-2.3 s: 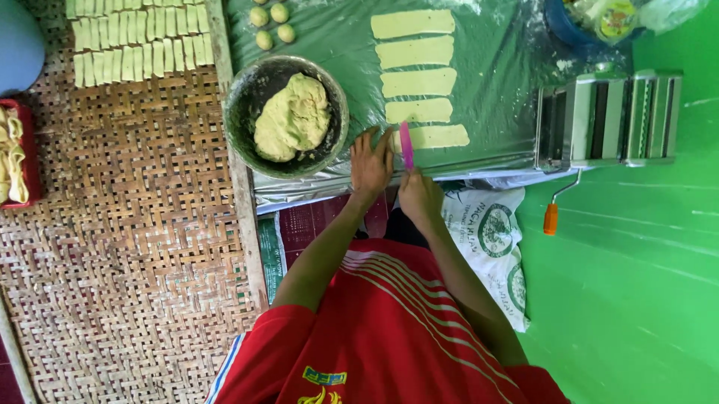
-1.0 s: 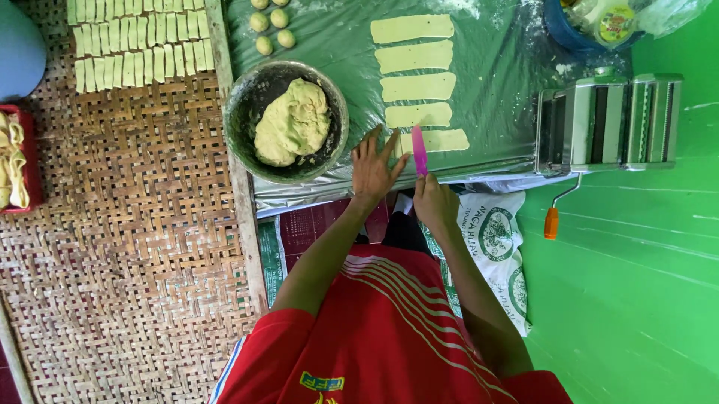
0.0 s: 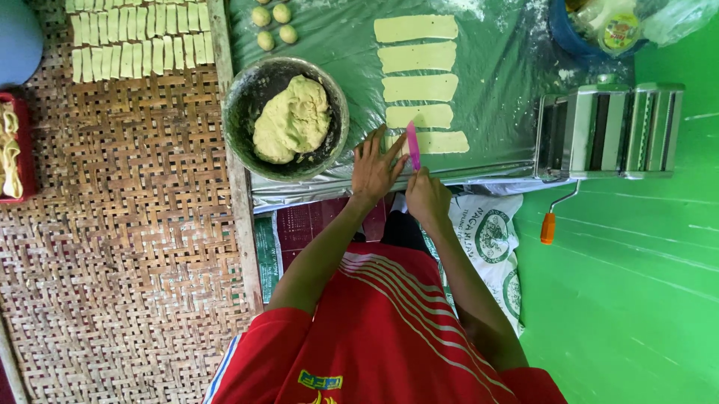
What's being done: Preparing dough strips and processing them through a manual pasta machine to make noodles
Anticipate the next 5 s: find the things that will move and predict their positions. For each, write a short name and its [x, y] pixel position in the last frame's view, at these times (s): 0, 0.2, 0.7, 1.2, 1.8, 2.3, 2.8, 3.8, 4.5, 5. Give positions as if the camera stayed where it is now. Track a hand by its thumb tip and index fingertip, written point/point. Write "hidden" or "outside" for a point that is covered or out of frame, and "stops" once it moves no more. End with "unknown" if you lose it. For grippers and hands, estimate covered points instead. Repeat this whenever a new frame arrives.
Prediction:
pink plastic spatula: [413, 148] [414, 150] [413, 146] [414, 148] [428, 180] [423, 149] [423, 148] [422, 147] [424, 157] [424, 157]
left hand: [407, 156]/[406, 135] [407, 156]/[406, 135] [408, 155]/[406, 134] [409, 158]/[407, 136] [398, 156]/[404, 137] [407, 162]/[416, 140] [411, 164]/[416, 137] [412, 165]/[416, 138] [408, 165]/[412, 155] [414, 155]/[412, 153]
right hand: [412, 176]/[416, 183] [412, 177]/[416, 185] [412, 176]/[416, 185] [412, 177]/[416, 184] [424, 203]/[424, 214] [422, 172]/[426, 181] [420, 173]/[425, 182] [421, 175]/[424, 182] [423, 183]/[425, 193] [423, 182]/[425, 193]

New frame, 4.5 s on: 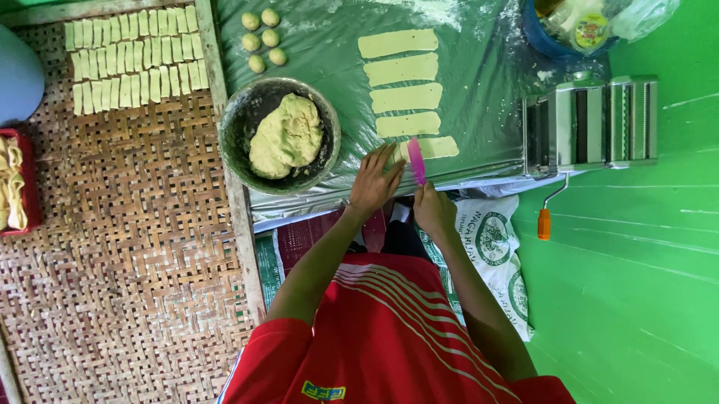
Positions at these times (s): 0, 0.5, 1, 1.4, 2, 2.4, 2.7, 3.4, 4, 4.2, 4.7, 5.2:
pink plastic spatula: [417, 163] [417, 163] [418, 162] [418, 162] [418, 163] [417, 162] [418, 162] [425, 183] [421, 151] stops
left hand: [402, 171]/[405, 161] [407, 161]/[405, 159] [405, 168]/[403, 157] [404, 179]/[403, 169] [399, 200]/[398, 185] [397, 203]/[396, 181] [399, 203]/[397, 190] [416, 218]/[410, 220] [418, 181]/[411, 181] [410, 159]/[409, 145] [413, 152]/[408, 135] [417, 153]/[412, 137]
right hand: [418, 187]/[421, 198] [417, 187]/[421, 197] [420, 184]/[423, 196] [418, 184]/[421, 196] [418, 186]/[421, 198] [418, 185]/[422, 198] [420, 185]/[421, 197] [432, 199]/[434, 211] [422, 173]/[427, 185] stops

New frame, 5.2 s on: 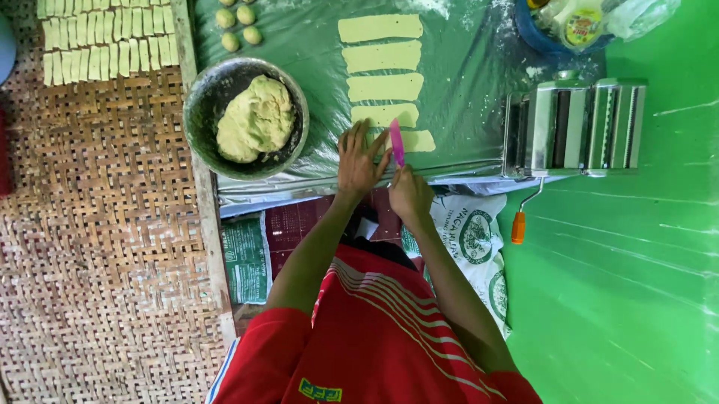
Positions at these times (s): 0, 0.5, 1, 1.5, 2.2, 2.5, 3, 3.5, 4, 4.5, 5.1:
pink plastic spatula: [397, 145] [398, 148] [404, 160] [415, 151] [406, 143] [406, 143] [405, 143] [406, 143] [409, 157] [415, 151] [411, 144]
left hand: [392, 147]/[388, 130] [393, 147]/[388, 130] [383, 145]/[384, 128] [400, 162]/[401, 136] [400, 165]/[399, 137] [400, 165]/[400, 136] [400, 165]/[401, 136] [400, 165]/[399, 136] [400, 165]/[400, 135] [401, 169]/[405, 134] [402, 172]/[406, 135]
right hand: [398, 171]/[399, 182] [397, 174]/[398, 185] [404, 188]/[404, 198] [414, 172]/[416, 185] [406, 166]/[410, 178] [406, 167]/[410, 179] [404, 168]/[408, 180] [405, 168]/[406, 181] [408, 182]/[409, 193] [412, 176]/[417, 187] [411, 167]/[414, 178]

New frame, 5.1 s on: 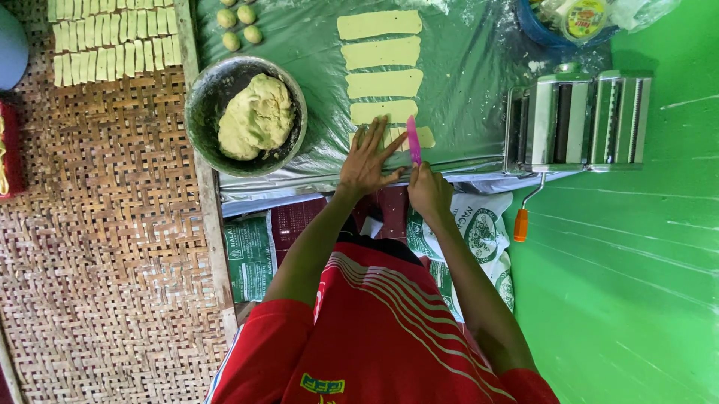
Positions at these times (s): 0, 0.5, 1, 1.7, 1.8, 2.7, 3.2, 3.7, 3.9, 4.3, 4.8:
pink plastic spatula: [413, 143] [414, 141] [416, 150] [420, 162] [422, 168] [422, 140] [422, 142] [422, 146] [423, 146] [431, 171] [432, 142]
left hand: [404, 171]/[408, 133] [404, 171]/[408, 134] [404, 170]/[406, 131] [403, 169]/[401, 130] [403, 170]/[401, 132] [415, 163]/[416, 132] [416, 162]/[417, 132] [417, 161]/[417, 132] [417, 161]/[417, 133] [417, 161]/[418, 133] [421, 167]/[427, 136]
right hand: [413, 165]/[417, 177] [411, 166]/[416, 178] [414, 173]/[418, 186] [420, 186]/[423, 199] [422, 191]/[426, 203] [423, 164]/[427, 175] [422, 165]/[426, 176] [421, 169]/[425, 180] [421, 172]/[425, 182] [430, 195]/[435, 207] [432, 165]/[436, 177]

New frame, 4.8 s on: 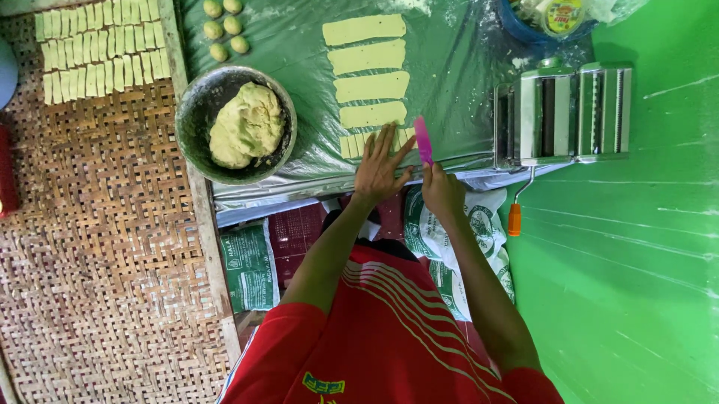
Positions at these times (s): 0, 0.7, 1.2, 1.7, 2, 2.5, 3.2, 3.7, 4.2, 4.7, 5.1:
pink plastic spatula: [424, 141] [420, 141] [426, 145] [464, 153] [470, 165] [441, 162] [396, 142] [386, 135] [384, 128] [377, 130] [372, 129]
large lump of yellow dough: [246, 125] [246, 125] [246, 125] [246, 125] [246, 125] [246, 125] [251, 133] [262, 139] [262, 138] [271, 132] [272, 138]
left hand: [413, 167]/[417, 136] [415, 173]/[417, 135] [414, 169]/[416, 136] [433, 147]/[426, 127] [432, 140]/[434, 135] [254, 128]/[253, 122] [268, 146]/[266, 141] [273, 152]/[238, 129] [268, 150]/[241, 129] [274, 143]/[250, 122] [262, 151]/[241, 131]
right hand: [424, 164]/[429, 177] [419, 163]/[425, 172] [424, 167]/[427, 178] [456, 176]/[447, 182] [461, 189]/[452, 205] [437, 184]/[432, 201] [392, 166]/[387, 189] [383, 159]/[379, 182] [383, 154]/[378, 178] [375, 155]/[372, 176] [370, 154]/[369, 174]

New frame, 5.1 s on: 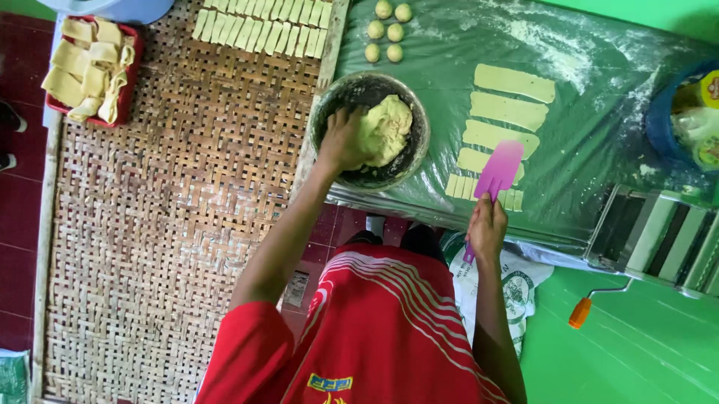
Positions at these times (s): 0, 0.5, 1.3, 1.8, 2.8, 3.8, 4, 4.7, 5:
pink plastic spatula: [499, 173] [495, 172] [492, 173] [478, 169] [468, 166] [466, 187] [489, 182] [488, 181] [485, 179]
left hand: [365, 141]/[353, 115] [366, 149]/[357, 121] [361, 159]/[355, 121] [421, 158]/[423, 138] [460, 159]/[464, 149] [450, 162]/[457, 153] [452, 165]/[455, 156] [407, 141]/[410, 138] [395, 140]/[398, 139]
right hand: [486, 195]/[474, 211] [483, 195]/[471, 212] [481, 197]/[469, 213] [470, 190]/[468, 197] [461, 190]/[460, 200] [460, 210]/[455, 222] [482, 214]/[469, 220] [481, 208]/[469, 217] [477, 207]/[466, 215]

